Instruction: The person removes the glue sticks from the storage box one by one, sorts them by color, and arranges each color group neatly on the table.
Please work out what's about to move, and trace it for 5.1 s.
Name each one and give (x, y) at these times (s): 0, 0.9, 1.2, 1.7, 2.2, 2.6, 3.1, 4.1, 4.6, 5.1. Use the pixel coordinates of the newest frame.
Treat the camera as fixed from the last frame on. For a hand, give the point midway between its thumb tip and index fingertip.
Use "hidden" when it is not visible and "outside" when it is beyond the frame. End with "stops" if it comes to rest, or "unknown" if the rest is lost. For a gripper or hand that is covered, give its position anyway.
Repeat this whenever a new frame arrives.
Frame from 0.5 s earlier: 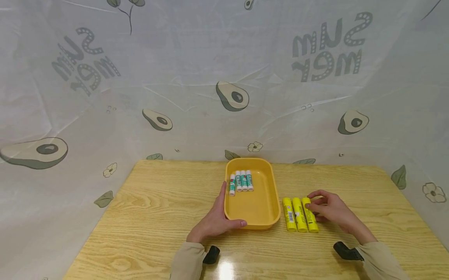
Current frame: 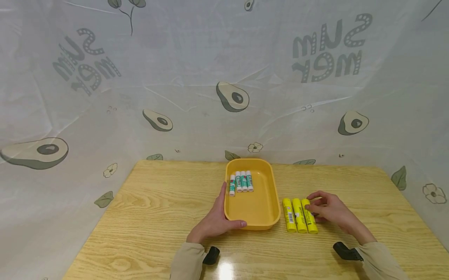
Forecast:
right hand: (310, 204) (312, 202) (313, 202) (316, 198) (306, 183) (289, 174) (272, 167) (252, 166) (251, 170) (250, 175)

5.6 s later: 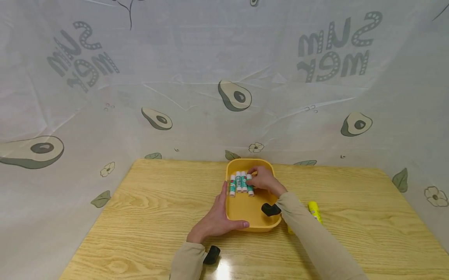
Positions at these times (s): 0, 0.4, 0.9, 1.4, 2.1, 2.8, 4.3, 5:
green and white glue stick: (250, 184) (250, 183) (250, 179) (253, 177) (260, 177) (275, 176) (285, 185) (284, 185)
right hand: (251, 179) (251, 177) (251, 172) (254, 170) (262, 169) (276, 168) (286, 178) (286, 179)

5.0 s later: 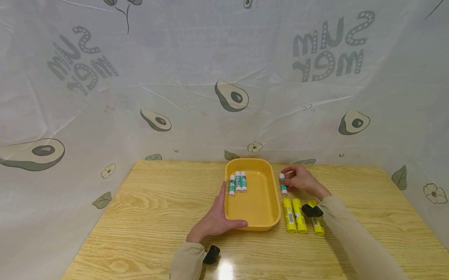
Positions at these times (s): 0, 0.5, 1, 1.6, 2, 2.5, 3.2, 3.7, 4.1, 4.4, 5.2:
right hand: (285, 178) (285, 179) (285, 178) (288, 176) (286, 168) (279, 163) (261, 165) (252, 167) (248, 171) (247, 175) (246, 177)

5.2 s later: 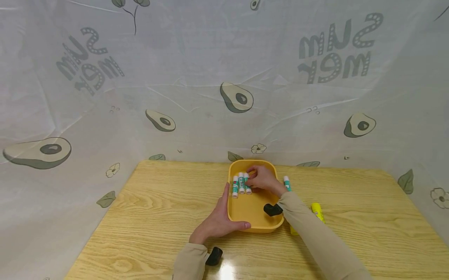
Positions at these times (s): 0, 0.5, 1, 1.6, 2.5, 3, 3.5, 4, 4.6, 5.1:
green and white glue stick: (248, 183) (249, 185) (249, 185) (249, 184) (256, 177) (267, 176) (279, 178) (289, 179) (294, 183) (296, 186)
right hand: (250, 178) (250, 180) (249, 181) (250, 178) (258, 171) (270, 169) (282, 171) (291, 173) (295, 176) (298, 180)

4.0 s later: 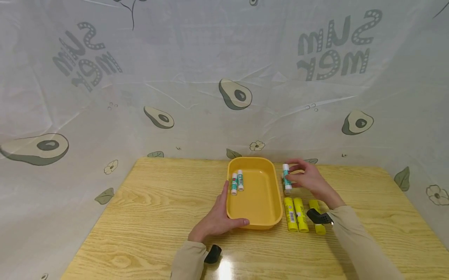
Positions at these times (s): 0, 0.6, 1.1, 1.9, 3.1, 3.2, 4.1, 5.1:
green and white glue stick: (287, 177) (292, 181) (294, 183) stops
right hand: (289, 170) (294, 173) (296, 177) (295, 178) (296, 179) (297, 178) (291, 165) (267, 161)

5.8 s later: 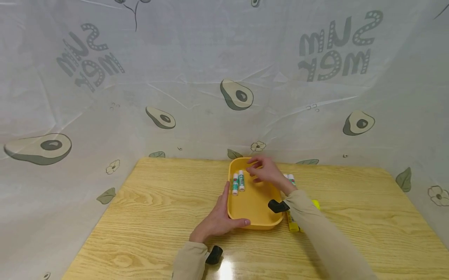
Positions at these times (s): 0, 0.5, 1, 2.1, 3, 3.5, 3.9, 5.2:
green and white glue stick: (241, 180) (241, 180) (241, 180) (242, 185) (244, 188) (245, 189) (247, 186) (263, 176)
right hand: (251, 167) (247, 172) (246, 175) (245, 181) (246, 183) (246, 184) (248, 180) (265, 168)

